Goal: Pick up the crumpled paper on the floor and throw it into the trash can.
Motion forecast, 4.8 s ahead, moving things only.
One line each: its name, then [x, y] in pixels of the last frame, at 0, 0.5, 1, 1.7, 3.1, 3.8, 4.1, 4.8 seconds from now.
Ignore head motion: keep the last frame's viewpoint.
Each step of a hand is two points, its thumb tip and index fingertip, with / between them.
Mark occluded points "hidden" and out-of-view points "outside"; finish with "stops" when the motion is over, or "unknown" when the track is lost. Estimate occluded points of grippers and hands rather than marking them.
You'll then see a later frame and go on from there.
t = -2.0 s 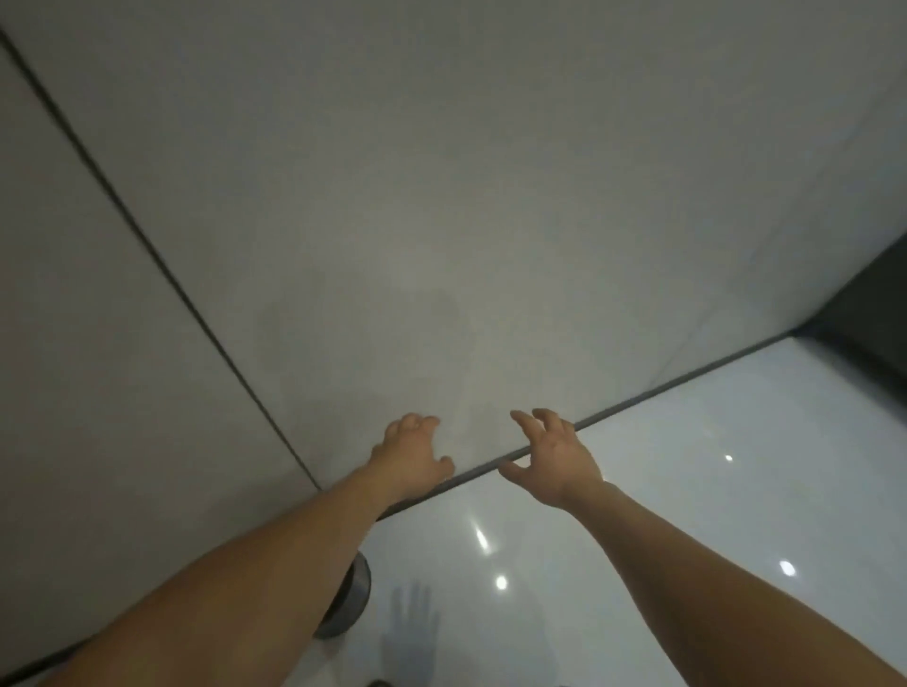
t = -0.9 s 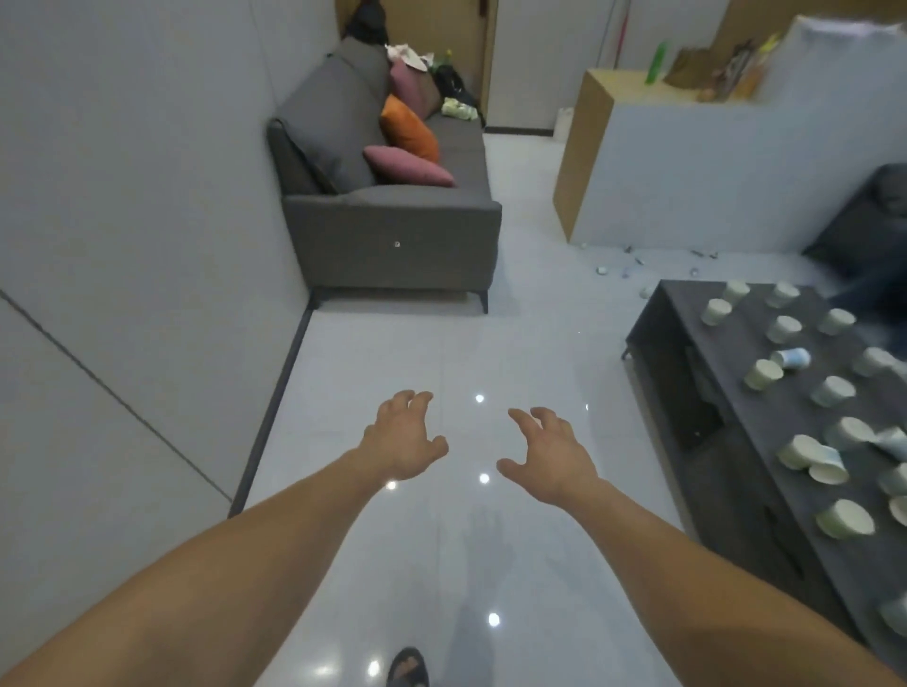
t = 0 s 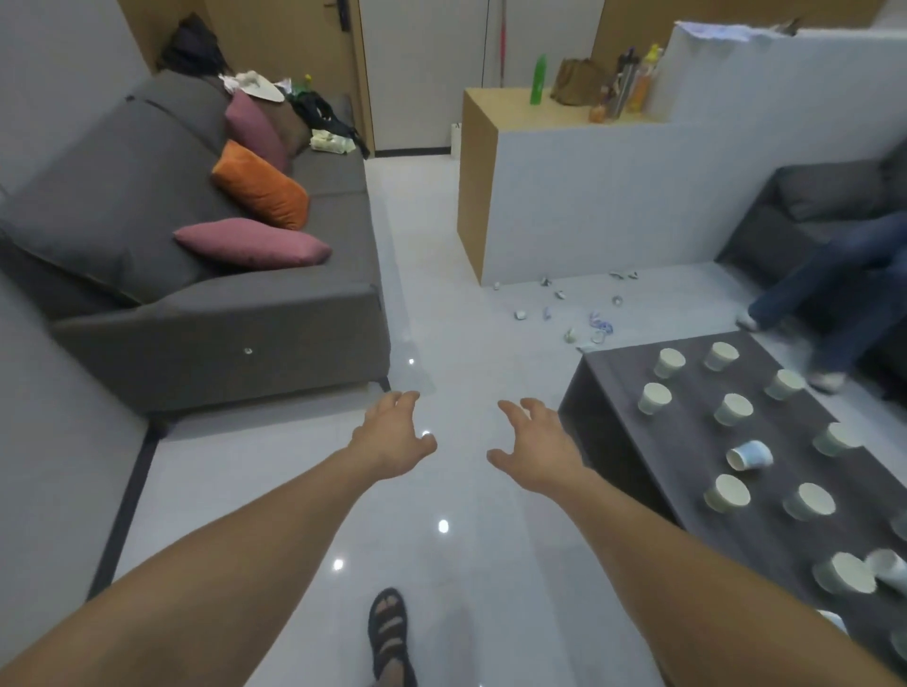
flattened blue-and-white paper cup: hidden [584, 345] [584, 345] [584, 345] [582, 347] [544, 320] [538, 308] [513, 204]
crumpled green-and-white paper cup: [570, 336] [570, 336] [570, 336] [570, 336] [570, 336] [570, 336] [570, 329] [541, 211]
left hand: [431, 433]/[412, 390] [471, 291]/[463, 265] [533, 221]/[523, 204] [578, 180]/[574, 172] [566, 334]/[559, 334] [542, 319]/[540, 321] [536, 308]/[536, 309] [511, 206]/[508, 208]
right hand: [490, 447]/[503, 397] [510, 314]/[529, 287] [565, 243]/[577, 224] [599, 201]/[613, 192] [583, 353]/[586, 347] [569, 339]/[569, 327] [569, 331]/[568, 325] [544, 213]/[537, 205]

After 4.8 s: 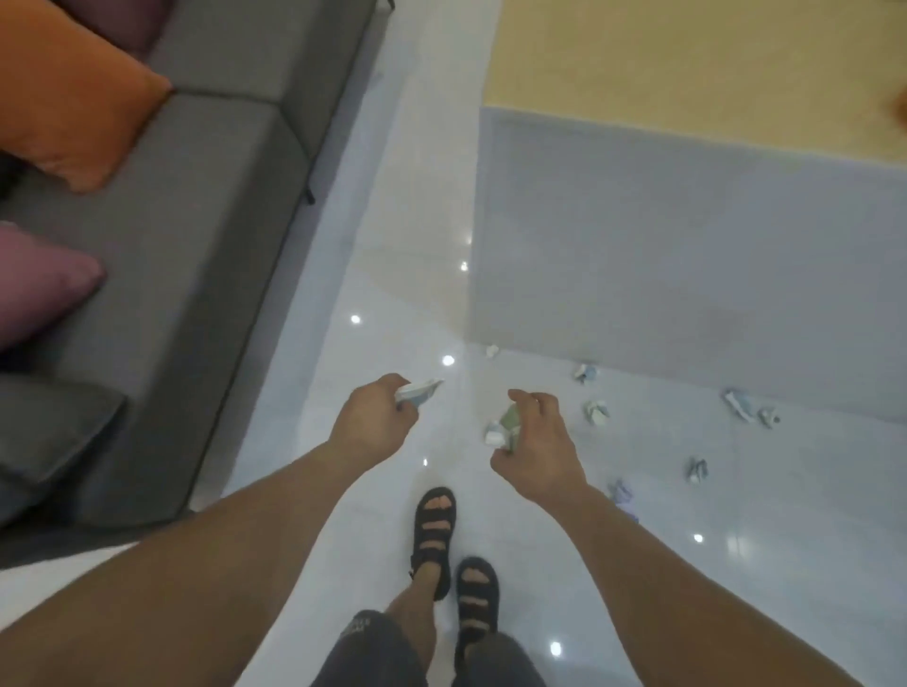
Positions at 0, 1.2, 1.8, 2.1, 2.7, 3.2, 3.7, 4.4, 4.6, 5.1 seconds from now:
flattened blue-and-white paper cup: [417, 392] outside hidden hidden hidden hidden hidden hidden hidden outside
crumpled green-and-white paper cup: [503, 429] outside hidden hidden hidden hidden hidden hidden hidden outside

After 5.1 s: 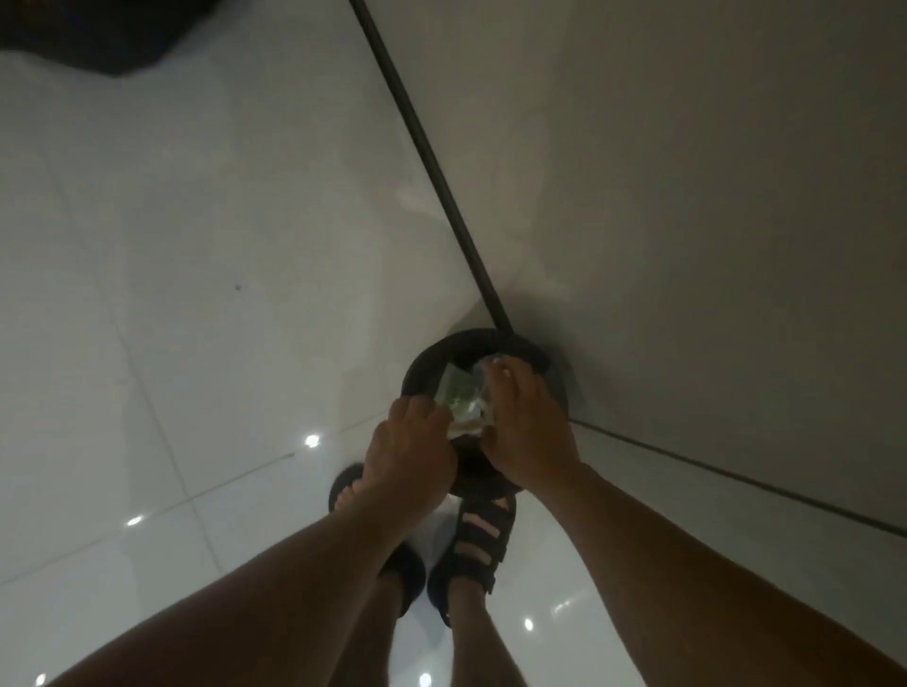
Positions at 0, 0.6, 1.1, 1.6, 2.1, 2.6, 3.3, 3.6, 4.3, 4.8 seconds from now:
crumpled green-and-white paper cup: [485, 411] [503, 431] [503, 431] hidden hidden hidden hidden hidden hidden hidden
left hand: [452, 432]/[449, 411] [449, 438]/[422, 367] outside/[457, 485] unknown
right hand: [473, 429]/[484, 361] [491, 459]/[503, 369] outside/[779, 610] unknown

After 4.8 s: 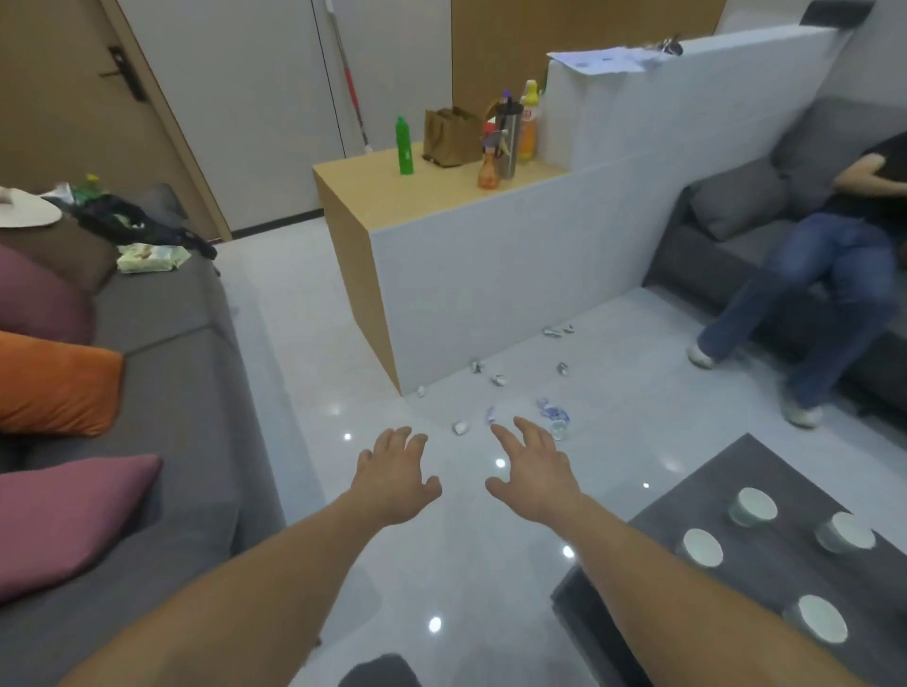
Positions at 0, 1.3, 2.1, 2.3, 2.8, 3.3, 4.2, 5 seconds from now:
crumpled lilac paper: [490, 415] [490, 415] [484, 423] [475, 415] [448, 459] hidden hidden hidden
balled-up blue-and-white paper cup: [459, 426] [459, 426] [459, 426] [459, 426] [459, 426] [450, 428] [367, 404] outside
left hand: [437, 474]/[421, 430] [480, 369]/[468, 366] [478, 417]/[469, 422] [471, 407]/[467, 411] [449, 456]/[448, 459] [432, 448]/[429, 447] [356, 460]/[358, 461] outside
right hand: [488, 476]/[497, 420] [503, 369]/[499, 356] [483, 426]/[478, 419] [471, 422]/[467, 415] [466, 429]/[452, 417] [450, 431]/[441, 424] [378, 407]/[348, 410] outside

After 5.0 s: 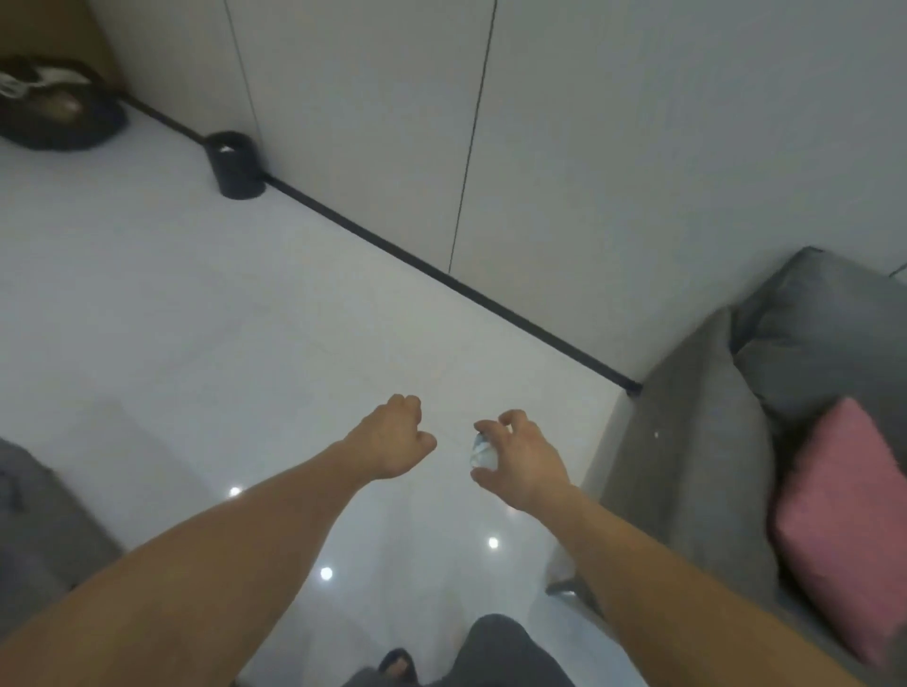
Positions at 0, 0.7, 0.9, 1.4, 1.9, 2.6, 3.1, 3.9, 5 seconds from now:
balled-up blue-and-white paper cup: [485, 452] [283, 234] [238, 201] [171, 123] [173, 56] [152, 13] [180, 29] [222, 135] hidden
left hand: [427, 432]/[415, 419] [216, 247]/[205, 247] [180, 213]/[169, 211] [122, 123]/[117, 122] [130, 51]/[122, 47] [121, 7]/[118, 6] [158, 18]/[155, 19] [213, 125]/[211, 125] [165, 40]/[164, 40]
right hand: [473, 467]/[477, 422] [280, 243]/[270, 217] [236, 211]/[224, 187] [166, 132]/[160, 111] [168, 61]/[162, 45] [148, 17]/[146, 5] [176, 29]/[176, 24] [218, 135]/[222, 132] [186, 46]/[196, 43]

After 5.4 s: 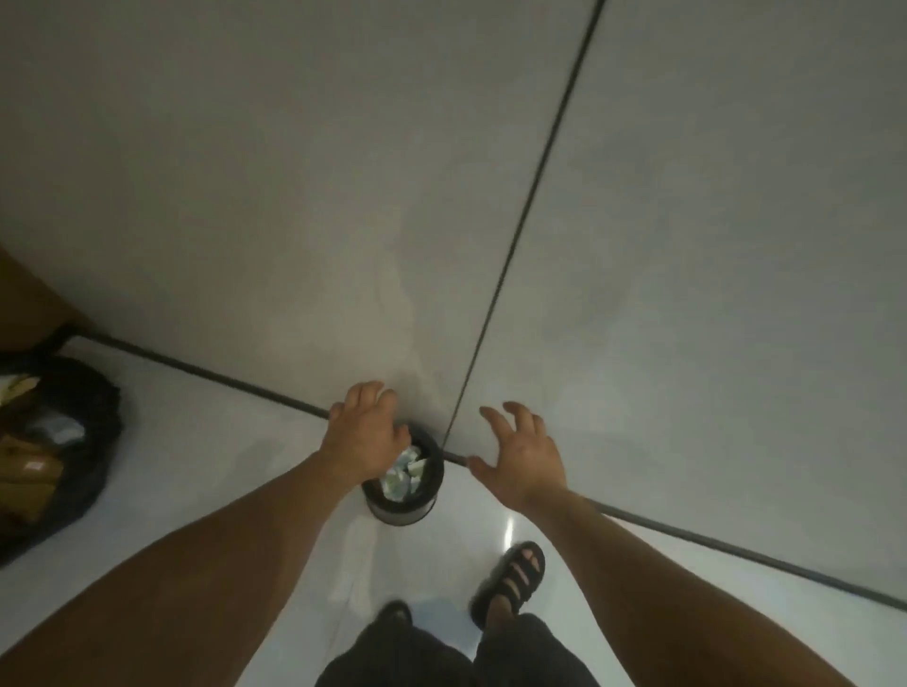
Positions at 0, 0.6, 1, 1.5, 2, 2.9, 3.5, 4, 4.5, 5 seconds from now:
left hand: [403, 426]/[393, 391] [906, 659]/outside outside outside unknown
right hand: [468, 453]/[485, 403] outside outside unknown

